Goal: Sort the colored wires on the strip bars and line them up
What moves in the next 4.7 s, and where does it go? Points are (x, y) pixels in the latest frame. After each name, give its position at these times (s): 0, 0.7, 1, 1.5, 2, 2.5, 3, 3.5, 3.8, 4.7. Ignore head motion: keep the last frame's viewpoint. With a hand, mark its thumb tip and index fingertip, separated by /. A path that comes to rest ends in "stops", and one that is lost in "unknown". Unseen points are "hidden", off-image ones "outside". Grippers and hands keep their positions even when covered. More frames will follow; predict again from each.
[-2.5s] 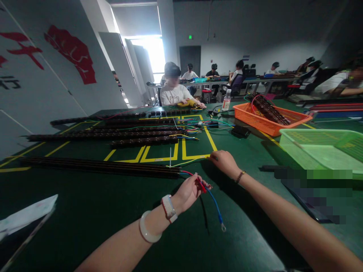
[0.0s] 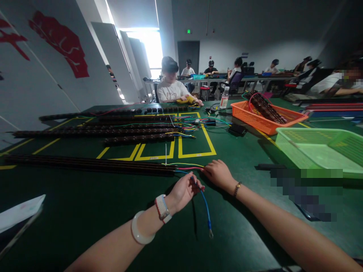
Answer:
long black strip bar with yellow, red and blue wires: (95, 165) (95, 165) (95, 165) (95, 165) (96, 166) (95, 162) (95, 159) stops
left hand: (193, 173)/(195, 179) (192, 172)/(197, 178) (192, 170)/(202, 176) (199, 176)/(204, 187) (200, 177)/(204, 185) (199, 176)/(203, 183) stops
right hand: (202, 170)/(207, 174) (202, 195)/(212, 201) (204, 187)/(216, 194) (207, 181)/(216, 188) (206, 183)/(214, 189) (206, 183)/(215, 189) (206, 184)/(213, 190) (209, 160)/(213, 169) (191, 164)/(188, 162) (185, 174)/(190, 176)

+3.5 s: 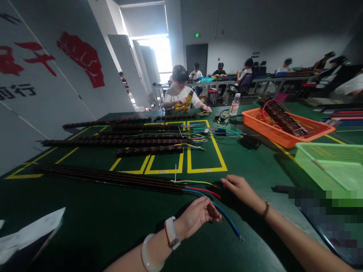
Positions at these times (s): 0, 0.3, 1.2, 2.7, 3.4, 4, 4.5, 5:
left hand: (210, 198)/(213, 206) (210, 198)/(213, 206) (210, 198)/(215, 207) (204, 193)/(208, 194) (206, 193)/(210, 198) stops
right hand: (221, 181)/(225, 189) (202, 184)/(198, 180) (195, 194)/(201, 195) (205, 212)/(200, 197) (216, 223)/(219, 221) (216, 218)/(215, 214) (224, 186)/(224, 189) (216, 171)/(216, 173)

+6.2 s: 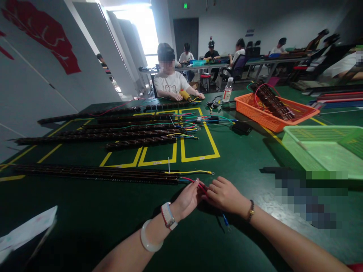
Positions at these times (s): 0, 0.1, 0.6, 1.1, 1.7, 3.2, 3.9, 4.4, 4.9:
left hand: (200, 179)/(204, 184) (199, 179)/(204, 184) (197, 179)/(202, 187) (197, 178)/(201, 189) (197, 177)/(201, 187) (206, 185)/(209, 195) stops
right hand: (204, 197)/(210, 196) (206, 191)/(212, 193) (208, 177)/(214, 180) (209, 183)/(218, 187) (206, 205)/(217, 219) (212, 196)/(224, 209) (218, 170)/(216, 170) (199, 170)/(195, 169) (194, 182)/(201, 183)

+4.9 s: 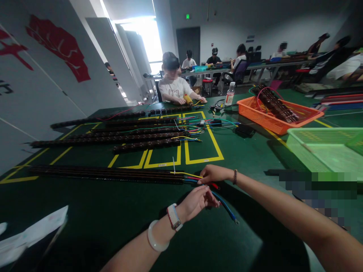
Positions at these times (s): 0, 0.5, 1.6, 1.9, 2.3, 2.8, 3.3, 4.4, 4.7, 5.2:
left hand: (209, 186)/(212, 196) (208, 187)/(213, 195) (204, 183)/(206, 182) (205, 181)/(209, 184) (205, 181)/(209, 185) stops
right hand: (199, 184)/(206, 185) (199, 183)/(207, 188) (207, 198)/(200, 185) (208, 207)/(202, 196) (218, 203)/(217, 200) (218, 201)/(216, 201) (221, 175)/(220, 177) (213, 165)/(210, 163) (217, 172)/(214, 167) (211, 206)/(217, 200)

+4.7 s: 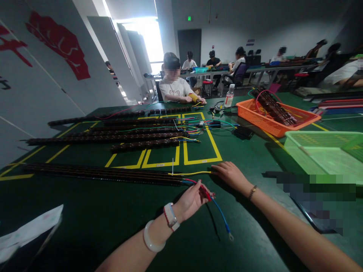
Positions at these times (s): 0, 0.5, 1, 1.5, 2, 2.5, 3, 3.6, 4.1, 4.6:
long black strip bar with yellow, red and blue wires: (105, 175) (107, 174) (107, 173) (106, 173) (106, 173) (109, 172) (108, 172) (104, 175) (97, 186) (93, 184)
left hand: (200, 180)/(205, 187) (201, 180)/(205, 187) (202, 182)/(206, 188) (201, 182)/(201, 194) (201, 182)/(202, 193) (201, 182)/(204, 190) (204, 184)/(209, 192) (215, 196)/(213, 211) (208, 214)/(208, 216) (146, 186)/(144, 180)
right hand: (215, 174)/(212, 168) (208, 208)/(214, 201) (213, 183)/(217, 187) (211, 179)/(215, 182) (211, 185)/(220, 189) (210, 208)/(219, 219) (214, 193)/(225, 203) (215, 192)/(223, 198) (187, 186)/(186, 173) (177, 182)/(179, 174)

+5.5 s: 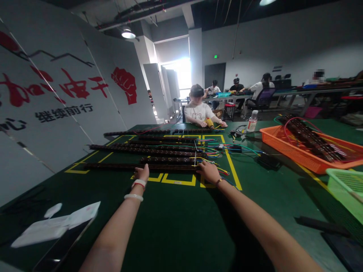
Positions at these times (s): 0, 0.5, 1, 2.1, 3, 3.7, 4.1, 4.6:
long black strip bar with yellow, red and blue wires: (141, 167) (148, 161) stops
black strip bar with green, red and blue wires: (168, 138) (168, 138) (171, 139) (172, 144) (157, 126) (145, 152) (147, 160) (156, 155)
right hand: (198, 171)/(200, 168) (197, 169)/(200, 167) (205, 150)/(207, 146) (202, 141)/(205, 139) (178, 109)/(184, 107) (171, 154)/(180, 152) (175, 184)/(185, 180) (210, 190)/(211, 186)

